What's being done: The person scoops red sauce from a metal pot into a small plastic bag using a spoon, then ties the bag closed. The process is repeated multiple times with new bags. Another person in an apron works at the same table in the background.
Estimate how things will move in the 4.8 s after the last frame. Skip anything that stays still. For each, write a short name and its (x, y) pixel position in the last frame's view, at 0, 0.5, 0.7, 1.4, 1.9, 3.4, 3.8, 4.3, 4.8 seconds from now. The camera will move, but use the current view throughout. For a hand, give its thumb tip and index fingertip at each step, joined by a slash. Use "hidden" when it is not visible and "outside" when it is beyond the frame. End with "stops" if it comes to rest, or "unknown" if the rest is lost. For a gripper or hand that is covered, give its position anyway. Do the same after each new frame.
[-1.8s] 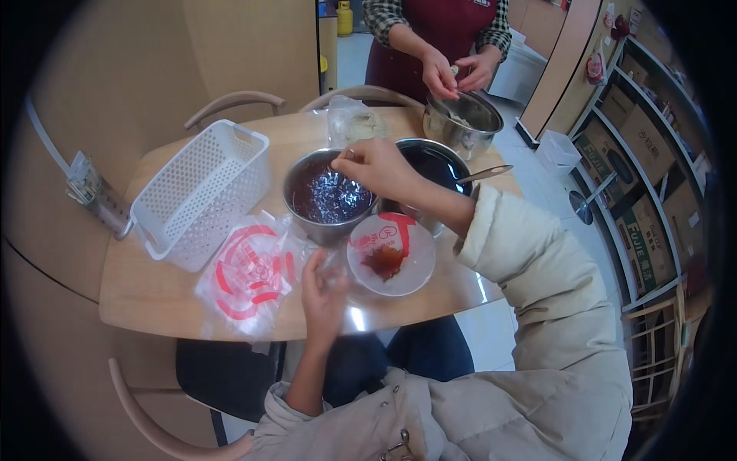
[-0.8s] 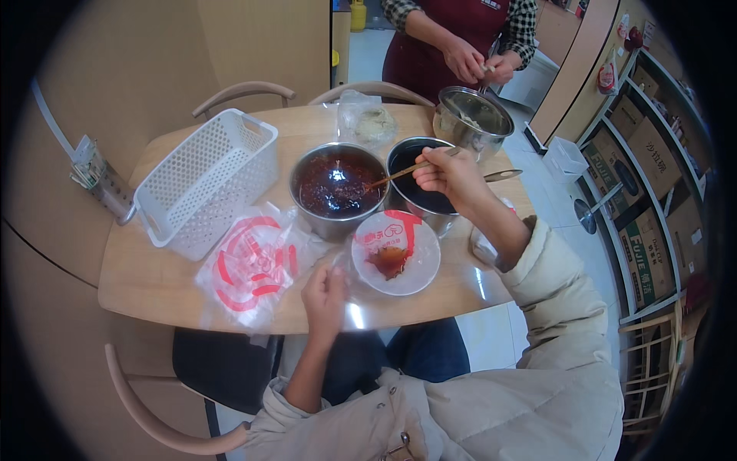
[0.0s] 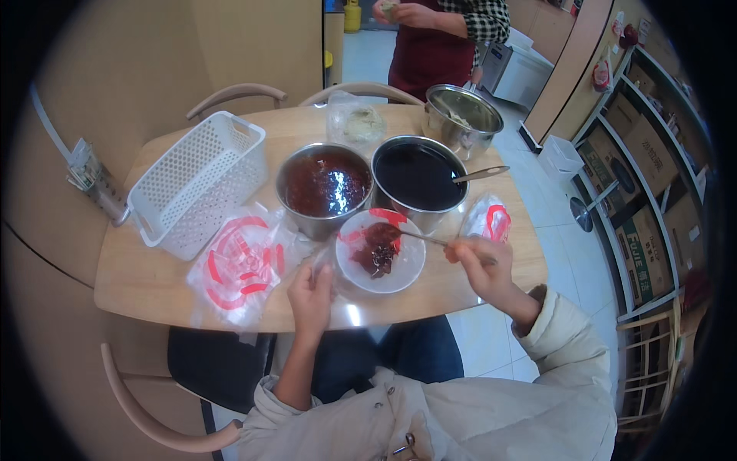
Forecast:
long-handled sauce spoon: (419, 236) (354, 193) (330, 203) (359, 201) stops
clear plastic bag with red print: (378, 249) (373, 251) (368, 257) (400, 266) (373, 260) (405, 183) (409, 190) (448, 197) (443, 180)
left hand: (327, 266)/(330, 265) (331, 256)/(333, 254) (327, 253)/(330, 255) (399, 293)/(404, 279) (305, 233)/(306, 244) (384, 206)/(360, 143) (409, 215)/(413, 231) (441, 241)/(443, 241) (441, 228)/(441, 243)
right hand: (455, 249)/(452, 238) (378, 200)/(375, 198) (341, 223)/(336, 206) (421, 258)/(424, 238) (441, 241)/(441, 224) (368, 204)/(347, 201) (435, 100)/(393, 108) (427, 205)/(399, 216) (439, 164)/(415, 189)

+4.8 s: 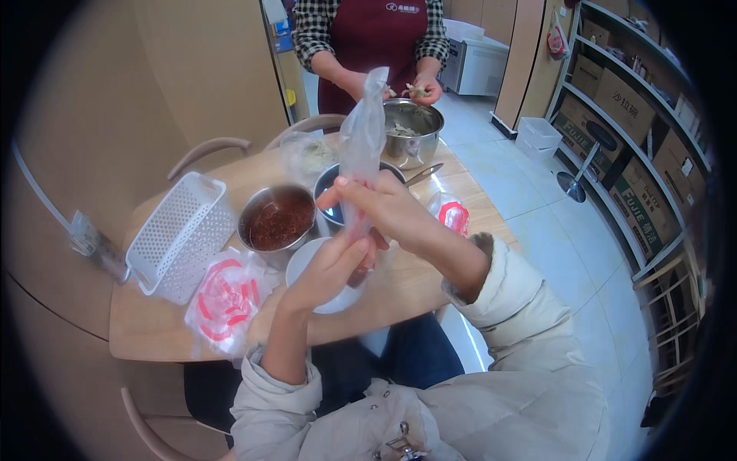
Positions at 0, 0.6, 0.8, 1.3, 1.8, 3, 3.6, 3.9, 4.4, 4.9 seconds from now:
clear plastic bag with red print: (359, 196) (354, 227) (361, 293) (350, 306) (388, 298) (375, 319) (383, 352) (364, 301) (388, 293) (403, 301)
left hand: (366, 239)/(374, 252) (345, 294)/(363, 298) (342, 281)/(358, 285) (355, 300)/(362, 280) (379, 319)/(392, 322) (374, 336)/(384, 339) (357, 365)/(363, 372) (336, 305)/(347, 309) (397, 311)/(398, 302) (410, 314)/(409, 309)
right hand: (346, 183)/(335, 210) (367, 282)/(331, 276) (340, 271)/(318, 268) (357, 305)/(321, 282) (399, 308)/(360, 283) (402, 332)/(374, 327) (433, 344)/(450, 330) (423, 306)/(422, 300) (415, 318)/(421, 309) (410, 311)/(418, 299)

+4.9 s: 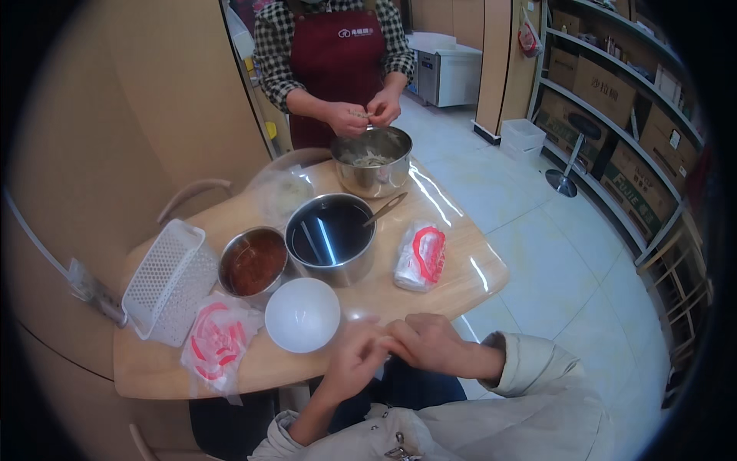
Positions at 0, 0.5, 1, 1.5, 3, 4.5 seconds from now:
clear plastic bag with red print: (378, 335) (368, 345) (365, 386) (372, 386) (382, 317) (369, 290)
left hand: (387, 347)/(386, 342) (380, 345)/(368, 337) (363, 388)/(368, 389) (369, 392)/(374, 393) (366, 327)/(364, 320) (364, 298)/(370, 296)
right hand: (385, 345)/(392, 332) (379, 345)/(375, 335) (394, 342)/(392, 316) (386, 342)/(387, 322) (375, 326)/(376, 309) (378, 300)/(376, 294)

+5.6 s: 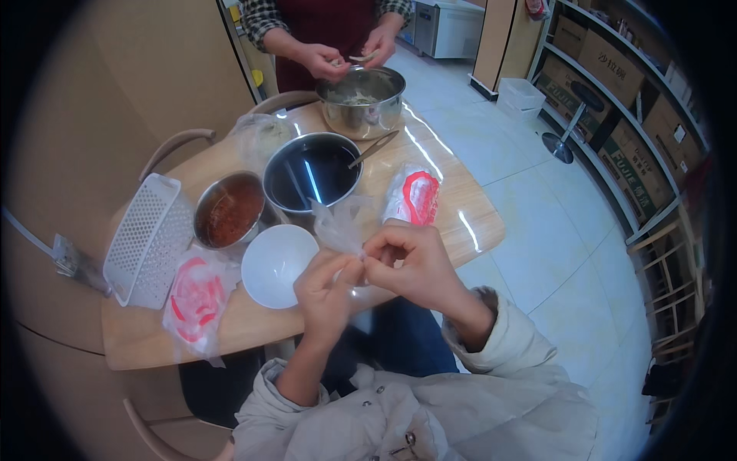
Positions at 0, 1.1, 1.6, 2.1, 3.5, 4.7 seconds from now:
clear plastic bag with red print: (351, 242) (347, 252) (350, 269) (351, 282) (331, 369) (323, 347)
left hand: (356, 263)/(358, 257) (366, 275)/(362, 256) (360, 271)/(356, 263) (357, 282)/(342, 267) (335, 359)/(328, 352) (305, 346)/(284, 350)
right hand: (364, 264)/(367, 257) (361, 268)/(364, 269) (371, 262)/(369, 266) (374, 278)/(366, 264) (344, 360)/(336, 347) (375, 339)/(355, 325)

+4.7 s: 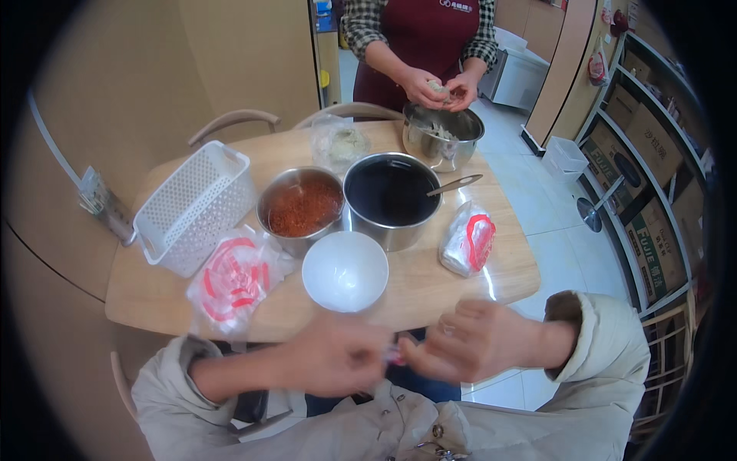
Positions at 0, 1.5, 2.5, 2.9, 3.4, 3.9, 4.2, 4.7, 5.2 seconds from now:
white bowl: (346, 272) (346, 272) (346, 272) (346, 272) (346, 272) (346, 272) (346, 272) (354, 289) (366, 296)
clear plastic bag with red print: hidden (233, 271) (237, 275) (320, 330) (352, 324) (356, 332) (337, 330) (353, 289) (366, 289)
loose stack of red-printed plastic bags: (235, 279) (227, 278) (218, 290) (227, 276) stops
left hand: (375, 352)/(354, 352) (239, 294)/(242, 287) (214, 297)/(215, 291) (236, 274)/(231, 250) (349, 347)/(332, 343) (328, 318)/(330, 315) (324, 340)/(322, 297) (306, 280)/(318, 257) (318, 281)/(310, 275)
right hand: (439, 355)/(430, 340) (275, 304)/(273, 285) (256, 278)/(254, 276) (365, 322)/(354, 319) (354, 330)/(373, 330) (406, 300)/(401, 292) (365, 338)/(351, 327) (386, 318)/(373, 312) (386, 270)/(388, 263)

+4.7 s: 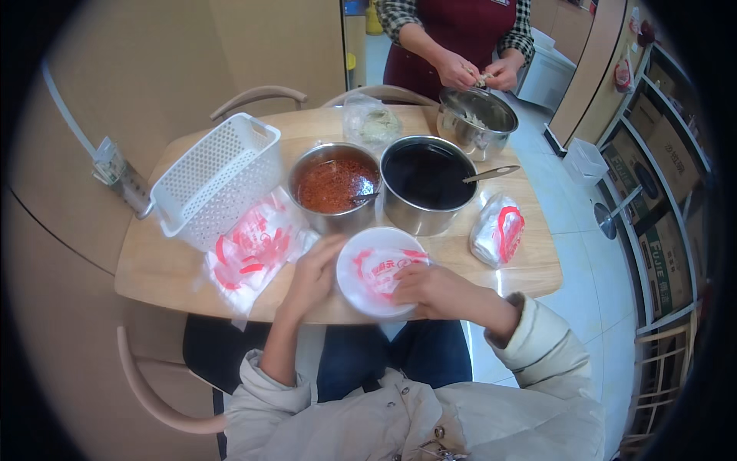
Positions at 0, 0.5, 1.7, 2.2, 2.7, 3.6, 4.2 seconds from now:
clear plastic bag with red print: (383, 272) (394, 273) hidden hidden (395, 258) (395, 258) hidden
clear plastic bag with red print: hidden (257, 247) (323, 280) (368, 277) (353, 315) (385, 301) (392, 274)
left hand: (333, 259)/(347, 237) (343, 262)/(335, 255) (225, 286)/(265, 261) (313, 315)/(317, 295) (348, 317)/(336, 289) (341, 357)/(350, 339) (344, 272)/(350, 247)
right hand: (413, 304)/(401, 297) (414, 256)/(416, 248) (362, 264)/(342, 253) (415, 255)/(400, 238) (383, 323)/(392, 316) (399, 314)/(378, 277) (439, 271)/(436, 251)

